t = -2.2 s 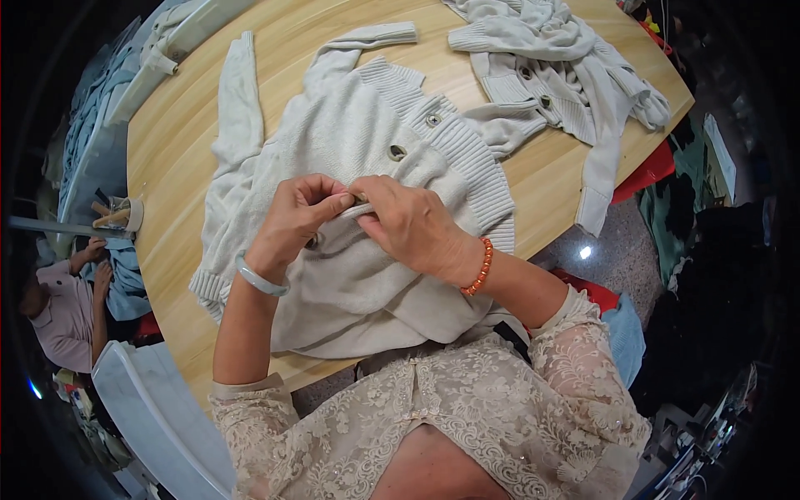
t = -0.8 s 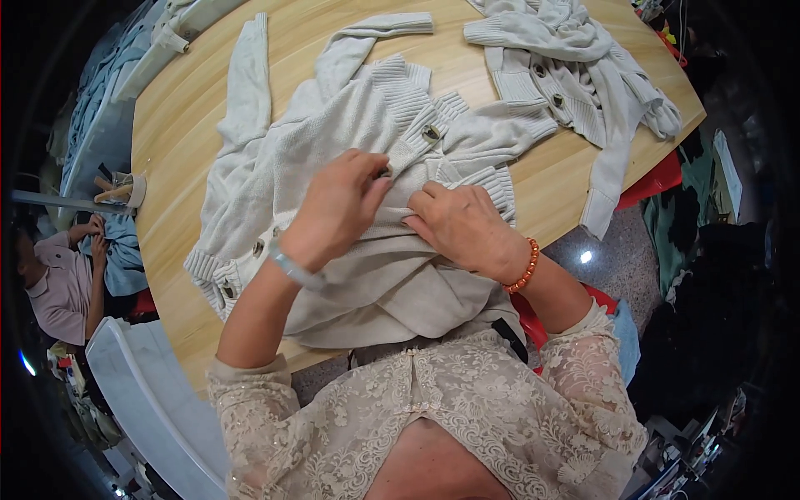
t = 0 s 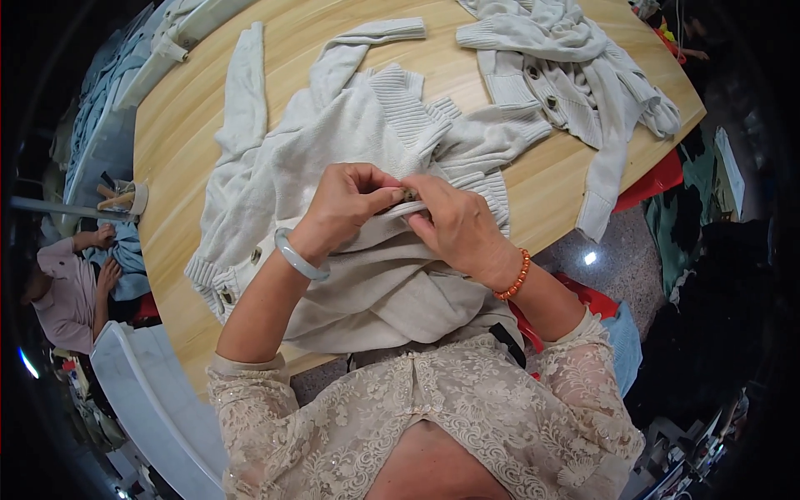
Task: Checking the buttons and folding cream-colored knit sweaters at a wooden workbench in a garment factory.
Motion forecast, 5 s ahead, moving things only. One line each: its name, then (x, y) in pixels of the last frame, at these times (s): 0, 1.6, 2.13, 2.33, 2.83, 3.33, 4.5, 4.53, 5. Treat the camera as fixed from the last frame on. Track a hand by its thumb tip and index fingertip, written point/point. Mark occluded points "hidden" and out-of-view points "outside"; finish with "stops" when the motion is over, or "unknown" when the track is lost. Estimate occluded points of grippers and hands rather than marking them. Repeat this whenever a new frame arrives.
cream knit cardigan with buttons: (375, 231) (375, 240) (392, 212) (393, 217) (387, 236) (380, 242) (593, 228) (605, 231) (646, 187)
left hand: (401, 193)/(401, 190) (426, 167)/(425, 150) (448, 165)/(443, 164) (444, 165)/(441, 165) (429, 188)/(435, 177) (430, 192)/(433, 180) (532, 246)/(524, 73) (551, 243)/(559, 79) (602, 82)/(607, 47)
right hand: (412, 217)/(411, 187) (457, 213)/(455, 206) (457, 192)/(455, 171) (451, 193)/(455, 159) (461, 197)/(453, 178) (459, 195)/(455, 198) (734, 227)/(692, 150) (735, 234)/(688, 154) (661, 238)/(636, 130)

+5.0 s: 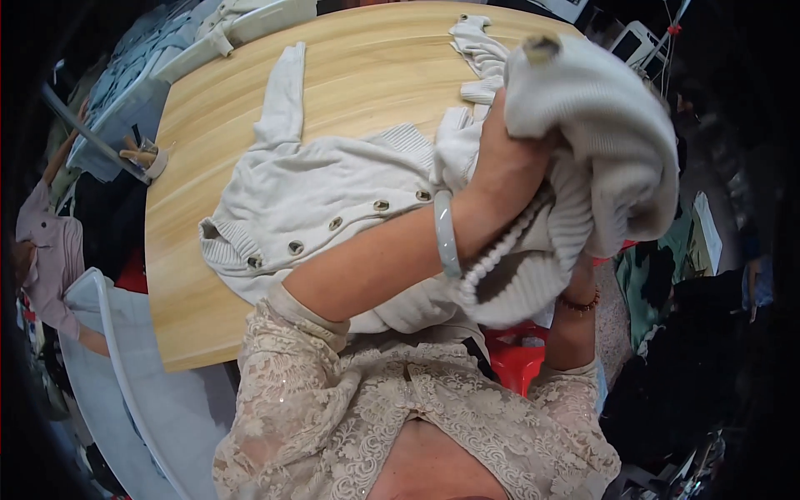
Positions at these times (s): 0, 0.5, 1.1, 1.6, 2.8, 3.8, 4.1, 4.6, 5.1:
cream knit cardigan with buttons: (575, 175) (579, 199) (510, 266) hidden hidden hidden hidden hidden hidden
cream knit cardigan with buttons: (344, 212) (344, 212) (344, 212) (344, 212) (336, 209) (370, 214) (355, 210) (340, 214) (359, 219)
left hand: (543, 111)/(550, 91) (581, 254)/(586, 221) (519, 216)/(525, 207) (225, 11)/(240, 1) (188, 180)/(201, 144) (298, 258)/(287, 225) (299, 259)/(289, 207) (255, 271)/(258, 263) (255, 252)/(253, 249)
right hand: (580, 192)/(572, 146) (609, 245)/(622, 212) (546, 204)/(544, 213) (513, 185)/(506, 175) (483, 80)/(477, 70) (466, 155)/(467, 147) (512, 139)/(506, 129) (588, 140)/(574, 120) (415, 170)/(387, 136)

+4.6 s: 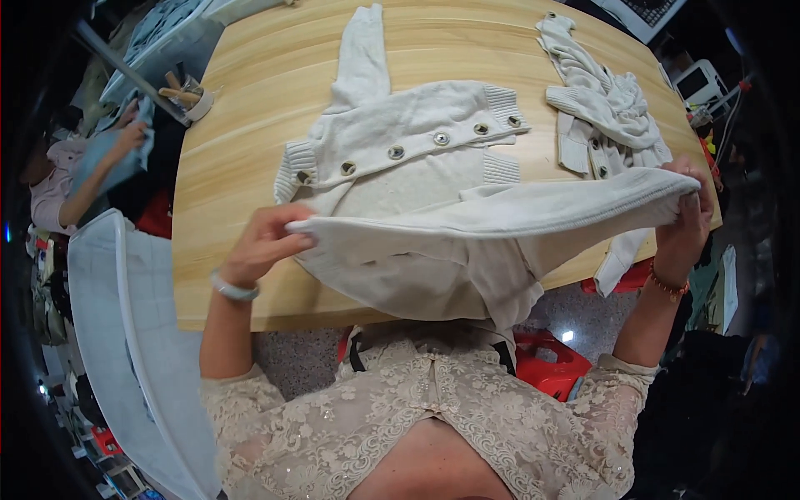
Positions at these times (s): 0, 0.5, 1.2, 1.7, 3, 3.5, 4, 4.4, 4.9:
small black thread snips: hidden hidden hidden hidden hidden (566, 396) (582, 233) (446, 147) (444, 146)
left hand: (309, 242)/(313, 232) (304, 215)/(302, 211) (373, 194)/(370, 174) (429, 155)/(415, 146) (409, 136)/(408, 137) (416, 136)/(413, 139) (423, 138)/(421, 141) (424, 146)/(423, 146) (437, 156)/(436, 154)
right hand: (684, 193)/(677, 168) (516, 171)/(496, 127) (615, 393)/(618, 401) (584, 299)/(576, 287) (540, 410)/(548, 412) (558, 394)/(559, 394) (576, 235)/(575, 224) (450, 159)/(463, 153) (450, 155)/(463, 153)

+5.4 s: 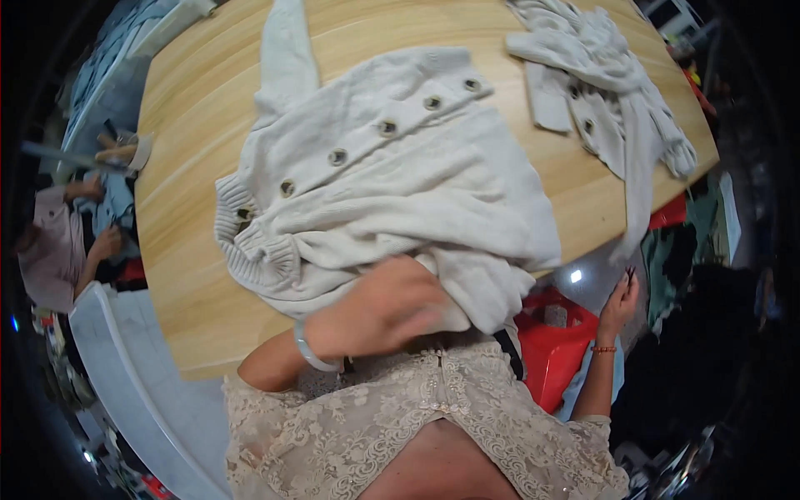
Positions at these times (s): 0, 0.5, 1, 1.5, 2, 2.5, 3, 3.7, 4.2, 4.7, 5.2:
cream knit cardigan with buttons: (394, 187) (394, 187) (394, 187) (374, 201) (381, 196) (389, 198) stops
small black thread snips: (629, 274) (570, 353) hidden hidden hidden hidden hidden hidden hidden hidden hidden
left hand: (432, 316)/(440, 302) (262, 230)/(247, 213) (261, 259)/(247, 244) (289, 305)/(286, 296) (248, 241)/(240, 222) (255, 233)/(255, 230) (251, 240)/(256, 234) (252, 251)/(255, 245) (228, 237)/(226, 227) (299, 210)/(295, 203) (292, 217)/(295, 207)
right hand: (622, 277)/(628, 266) (568, 351)/(573, 348) (580, 338)/(588, 334) (313, 250)/(297, 234) (306, 278)/(293, 274) (279, 254)/(272, 237) (276, 257)/(270, 243) (281, 249)/(266, 237) (314, 236)/(313, 226) (308, 232)/(308, 226) (311, 232)/(306, 206)

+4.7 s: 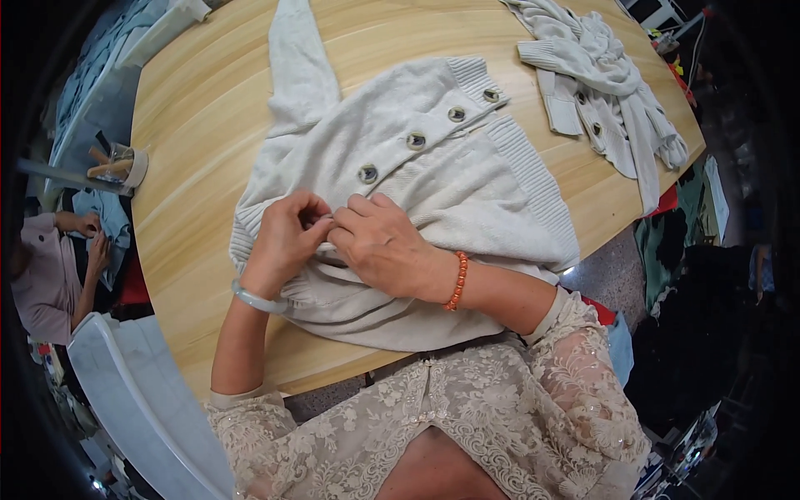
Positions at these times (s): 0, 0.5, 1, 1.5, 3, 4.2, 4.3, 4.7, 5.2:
cream knit cardigan with buttons: (406, 203) (409, 205) (408, 204) (395, 216) (405, 225) (403, 220) (402, 221) (399, 230) (399, 235)
left hand: (329, 221)/(323, 214) (325, 229)/(327, 218) (313, 233)/(321, 225) (315, 237)/(291, 238) (362, 214)/(371, 208) (413, 173)/(407, 175) (412, 171)/(407, 175) (400, 205)/(403, 184) (398, 199)/(395, 192)
right hand: (344, 245)/(344, 238) (344, 244)/(339, 216) (352, 239)/(340, 226) (384, 229)/(387, 221) (403, 212)/(388, 201) (427, 199)/(425, 177) (424, 198)/(422, 170) (427, 206)/(422, 182) (435, 203)/(429, 197)

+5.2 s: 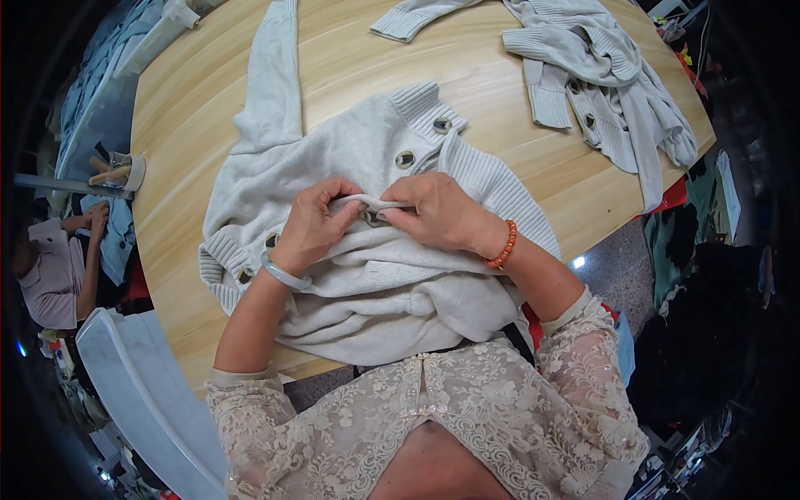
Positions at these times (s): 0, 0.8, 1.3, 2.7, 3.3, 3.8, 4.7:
cream knit cardigan with buttons: (372, 237) (380, 229) (390, 239) (415, 237) (424, 234) (406, 242) (403, 239)
left hand: (358, 205)/(357, 198) (408, 162)/(403, 155) (409, 166)/(404, 168) (407, 164)/(410, 153) (445, 145)/(442, 151) (444, 152)/(446, 160) (451, 184)/(450, 182)
right hand: (393, 210)/(388, 203) (429, 189)/(428, 181) (415, 194)/(417, 171) (473, 189)/(478, 187) (455, 170)/(463, 159) (448, 185)/(457, 173) (478, 191)/(465, 189)

